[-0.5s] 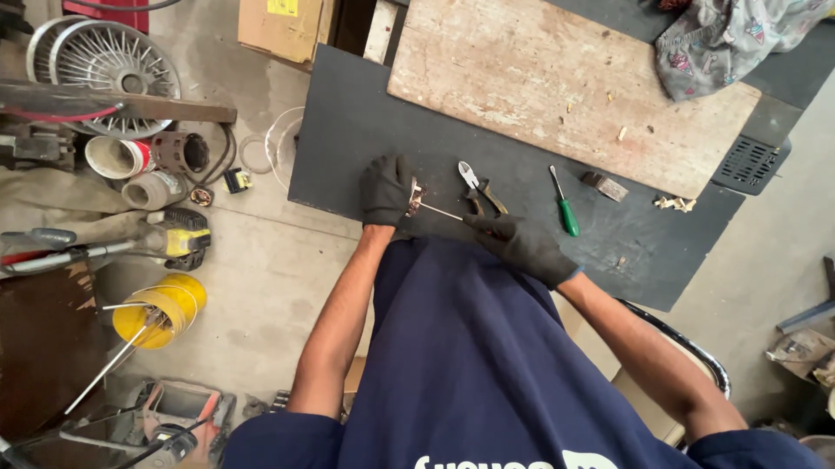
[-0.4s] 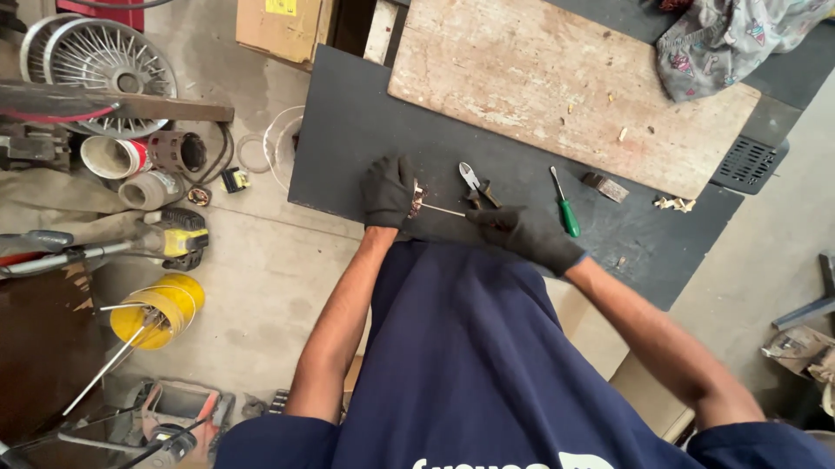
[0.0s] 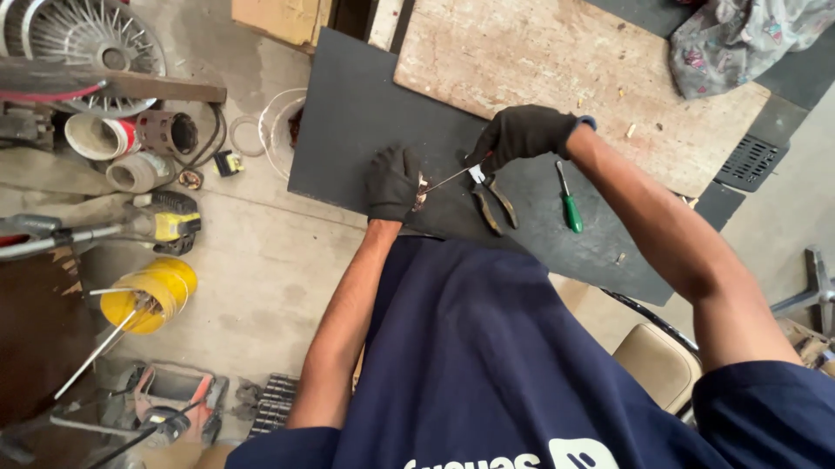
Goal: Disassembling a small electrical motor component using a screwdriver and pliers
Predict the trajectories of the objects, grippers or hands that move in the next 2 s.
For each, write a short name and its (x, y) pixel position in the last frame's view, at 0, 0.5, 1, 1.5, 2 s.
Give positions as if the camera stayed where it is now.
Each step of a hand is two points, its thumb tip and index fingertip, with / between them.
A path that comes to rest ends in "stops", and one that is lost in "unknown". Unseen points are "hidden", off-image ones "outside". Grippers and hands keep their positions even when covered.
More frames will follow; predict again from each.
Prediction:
red-handled screwdriver: (465, 171) (466, 238) (461, 240) (457, 233) (461, 244)
right hand: (484, 175)/(471, 159) (475, 245)/(474, 240) (473, 262)/(465, 240) (470, 253)/(463, 235) (472, 264)/(468, 245)

